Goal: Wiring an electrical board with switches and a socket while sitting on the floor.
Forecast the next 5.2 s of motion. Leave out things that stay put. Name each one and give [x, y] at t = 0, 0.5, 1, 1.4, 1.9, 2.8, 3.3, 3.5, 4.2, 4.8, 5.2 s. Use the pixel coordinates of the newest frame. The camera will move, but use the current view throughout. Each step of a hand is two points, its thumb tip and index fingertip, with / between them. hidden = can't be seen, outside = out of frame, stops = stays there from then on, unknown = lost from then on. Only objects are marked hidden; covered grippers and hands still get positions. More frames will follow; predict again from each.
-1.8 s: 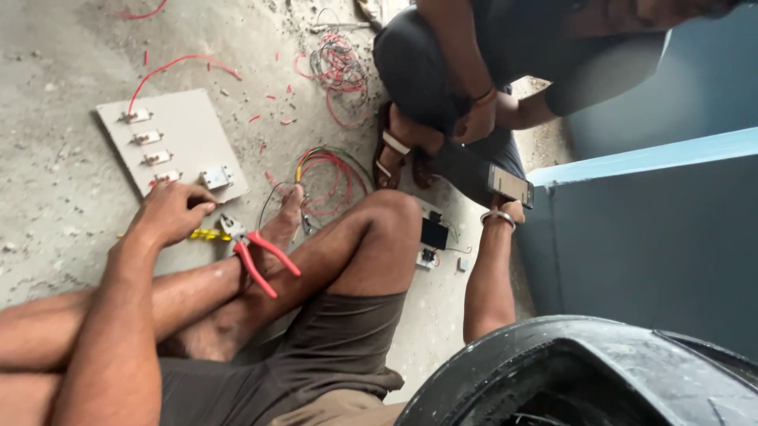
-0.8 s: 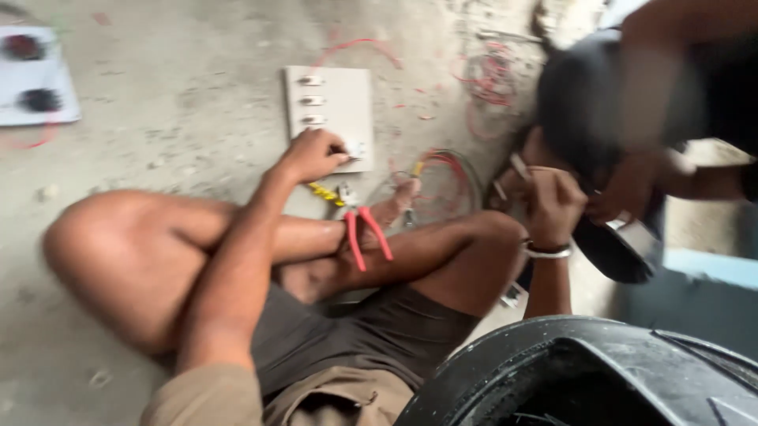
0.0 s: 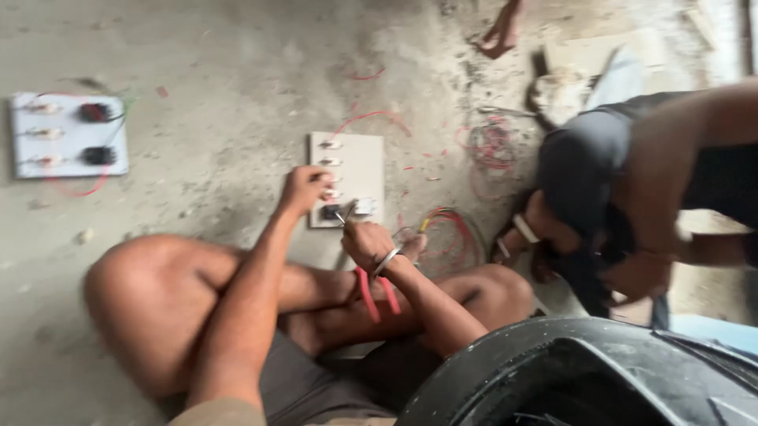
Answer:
beige switchboard with wires: [347, 180] [337, 169] [332, 142] [306, 125] [317, 127] [335, 134] [331, 128] [332, 127] [330, 127] [329, 122] [330, 120]
yellow screwdriver: [345, 222] [372, 193] [386, 168] [383, 184] [384, 193] [360, 204] stops
left hand: [325, 181]/[329, 181] [306, 177]/[297, 177] [330, 178]/[340, 161] [321, 182]/[323, 155] [323, 182]/[318, 154] [322, 180]/[322, 154] [320, 184]/[315, 166] stops
right hand: [344, 237]/[349, 234] [365, 197]/[368, 198] [378, 172]/[373, 154] [382, 190]/[382, 173] [379, 193]/[381, 187] [365, 204]/[361, 202] [365, 204]/[363, 205] [359, 206]/[362, 206] [357, 211]/[358, 201] [361, 208]/[359, 201] [365, 206]/[361, 205]

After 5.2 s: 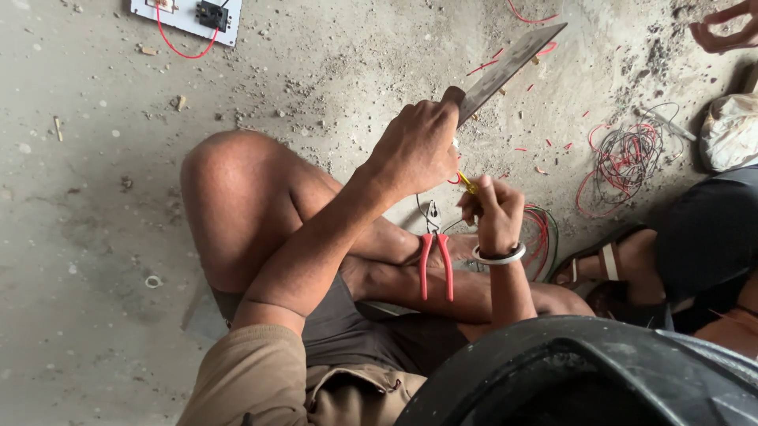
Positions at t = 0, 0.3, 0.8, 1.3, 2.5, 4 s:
beige switchboard with wires: [500, 75] [498, 79] [468, 80] [438, 40] [459, 67] [467, 105]
yellow screwdriver: [467, 183] [469, 186] [494, 179] [540, 202] [511, 173] [522, 175]
left hand: [444, 140]/[445, 118] [444, 137]/[444, 118] [443, 129]/[454, 98] [448, 110]/[437, 78] [473, 133]/[466, 131] [473, 158]/[473, 155]
right hand: [475, 182]/[470, 179] [478, 180]/[478, 168] [498, 187]/[509, 168] [525, 172]/[523, 180] [499, 150]/[493, 155] [497, 151]/[491, 155]

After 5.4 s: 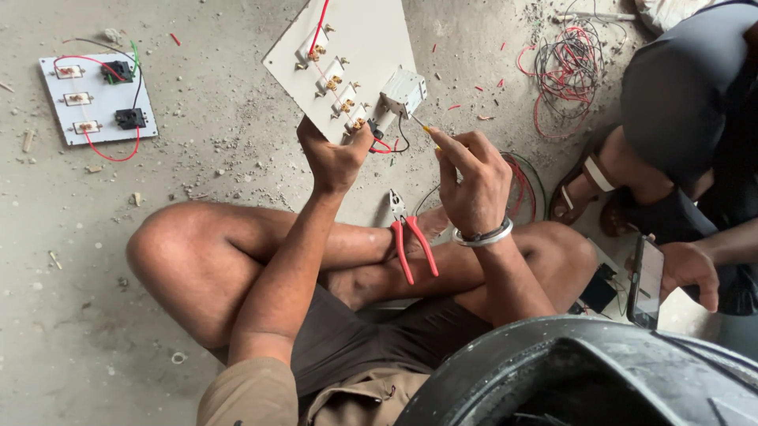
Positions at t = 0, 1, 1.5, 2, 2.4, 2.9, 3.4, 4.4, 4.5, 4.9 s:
beige switchboard with wires: [346, 62] [319, 66] [347, 73] [349, 73] [350, 71] [351, 70] [341, 71] [305, 72] [311, 63] [375, 61]
yellow screwdriver: [430, 133] [427, 131] [423, 141] [415, 142] [419, 144] [414, 145] [396, 144] [398, 140] [401, 146] [404, 145]
left hand: [361, 123]/[359, 114] [316, 131]/[309, 113] [336, 126]/[325, 107] [338, 124]/[330, 103] [335, 125]/[328, 102] [333, 125]/[322, 104] [327, 129]/[314, 105] [284, 121]/[273, 107] [297, 128]/[282, 103] [351, 112]/[350, 89]
right hand: [441, 150]/[433, 129] [437, 146]/[439, 126] [418, 156]/[428, 143] [410, 151]/[416, 144] [412, 151]/[419, 140] [407, 155]/[411, 140] [401, 147]/[396, 143] [401, 161]/[399, 138] stops

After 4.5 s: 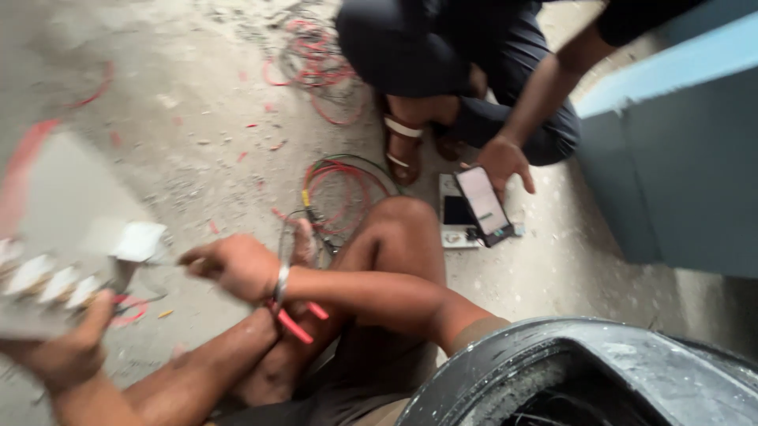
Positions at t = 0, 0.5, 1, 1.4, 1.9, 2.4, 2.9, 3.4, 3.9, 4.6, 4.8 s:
beige switchboard with wires: [69, 237] hidden hidden hidden outside outside outside outside outside outside [3, 394]
yellow screwdriver: [192, 262] [185, 263] [177, 265] [186, 257] [198, 254] [182, 246] [182, 249] [187, 250] [212, 253] [215, 251] [218, 245]
left hand: [104, 301]/[66, 293] [99, 280]/[77, 263] [98, 280]/[84, 262] [109, 274]/[96, 256] [109, 266]/[99, 256] [108, 261]/[99, 251] [107, 266]/[95, 253] [116, 262]/[105, 248] [131, 260]/[124, 246] [145, 266]/[140, 254] [147, 259]/[141, 245]
right hand: [200, 271]/[185, 259] [195, 272]/[174, 265] [190, 274]/[176, 263] [191, 262]/[184, 260] [190, 261]/[180, 251] [189, 260]/[179, 249] [191, 261]/[181, 249] [196, 259]/[185, 249] [204, 258]/[202, 246] [214, 249]/[217, 253] [215, 241]/[216, 245]

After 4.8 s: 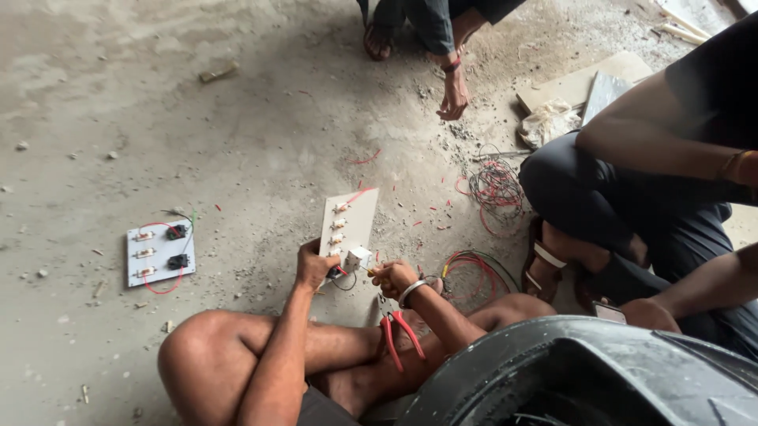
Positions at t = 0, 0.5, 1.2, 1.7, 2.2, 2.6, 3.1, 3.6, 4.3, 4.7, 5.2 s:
beige switchboard with wires: [349, 227] [348, 228] [309, 233] [341, 196] [341, 196] [341, 196] [374, 229] [359, 233] [362, 187] [366, 181] [369, 180]
yellow screwdriver: [373, 272] [368, 274] hidden hidden hidden hidden [394, 219] [386, 228] [374, 211] stops
left hand: [337, 256]/[338, 247] [334, 258]/[335, 246] [334, 254]/[322, 249] [359, 273]/[355, 270] [292, 196]/[285, 194] [324, 203]/[326, 204] [364, 224]/[355, 207] [339, 236]/[337, 222] [325, 219]/[327, 202] stops
right hand: [373, 269]/[372, 272] [367, 275]/[368, 274] [400, 225]/[404, 223] [395, 220]/[395, 222] [385, 210]/[384, 215] [400, 202]/[398, 210] [382, 229]/[389, 234] [386, 235]/[391, 229] [375, 216]/[371, 210] stops

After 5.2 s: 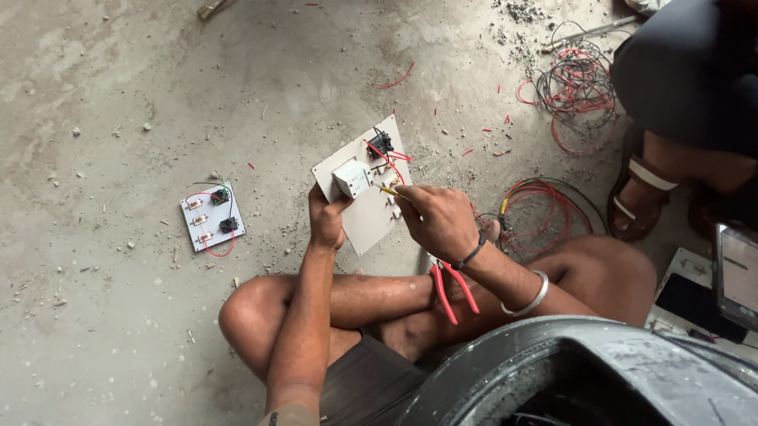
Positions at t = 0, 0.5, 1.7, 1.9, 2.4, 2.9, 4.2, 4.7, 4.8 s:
beige switchboard with wires: [364, 185] [371, 185] [361, 195] [365, 195] [363, 192] [355, 199] [338, 201] [332, 204] [331, 203]
left hand: [352, 193]/[350, 173] [357, 194]/[354, 175] [374, 190]/[346, 164] [376, 190]/[348, 164] [374, 190]/[347, 163] stops

